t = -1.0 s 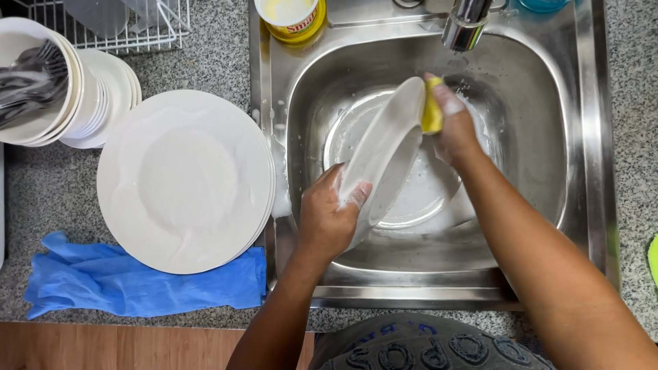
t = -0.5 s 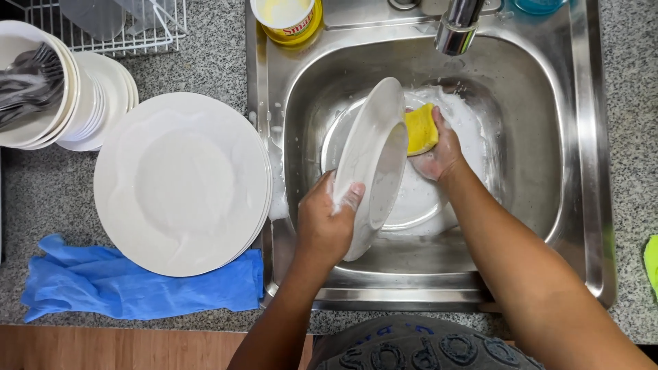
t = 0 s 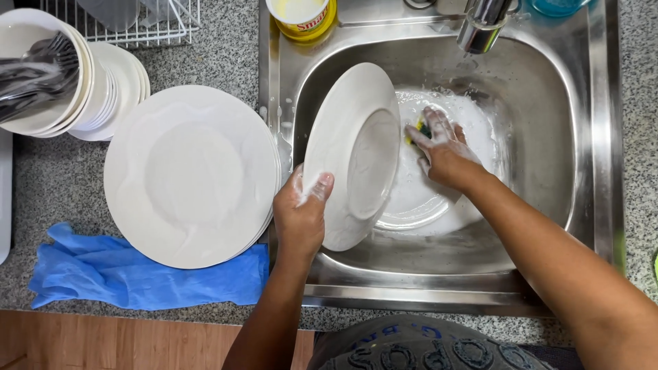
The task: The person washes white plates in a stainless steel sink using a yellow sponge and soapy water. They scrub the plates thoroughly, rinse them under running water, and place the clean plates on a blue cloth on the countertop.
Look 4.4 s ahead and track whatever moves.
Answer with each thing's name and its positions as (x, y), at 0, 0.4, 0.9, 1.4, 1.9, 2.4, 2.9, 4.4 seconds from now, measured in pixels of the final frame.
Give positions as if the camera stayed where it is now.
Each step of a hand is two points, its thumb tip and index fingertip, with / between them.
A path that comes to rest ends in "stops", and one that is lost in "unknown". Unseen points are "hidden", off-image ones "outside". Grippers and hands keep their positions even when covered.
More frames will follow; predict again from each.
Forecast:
white dinner plate: (353, 156) (362, 152) (375, 144) (366, 138) (392, 121) (405, 113) (386, 168) (411, 144)
yellow and green sponge: (419, 134) (397, 127) (363, 181) (367, 190) (367, 172) (373, 144) (372, 130) (466, 85)
left hand: (329, 172)/(330, 163) (337, 174)/(339, 166) (331, 171)/(334, 162) (329, 170)/(330, 161) (366, 185)/(362, 185) (372, 188)/(369, 188) (362, 187)/(365, 181) (380, 193)/(373, 190)
right hand: (418, 160)/(411, 130) (397, 149)/(404, 111) (369, 196)/(365, 160) (371, 206)/(362, 172) (370, 190)/(360, 155) (375, 166)/(361, 131) (371, 166)/(362, 116) (465, 64)/(467, 50)

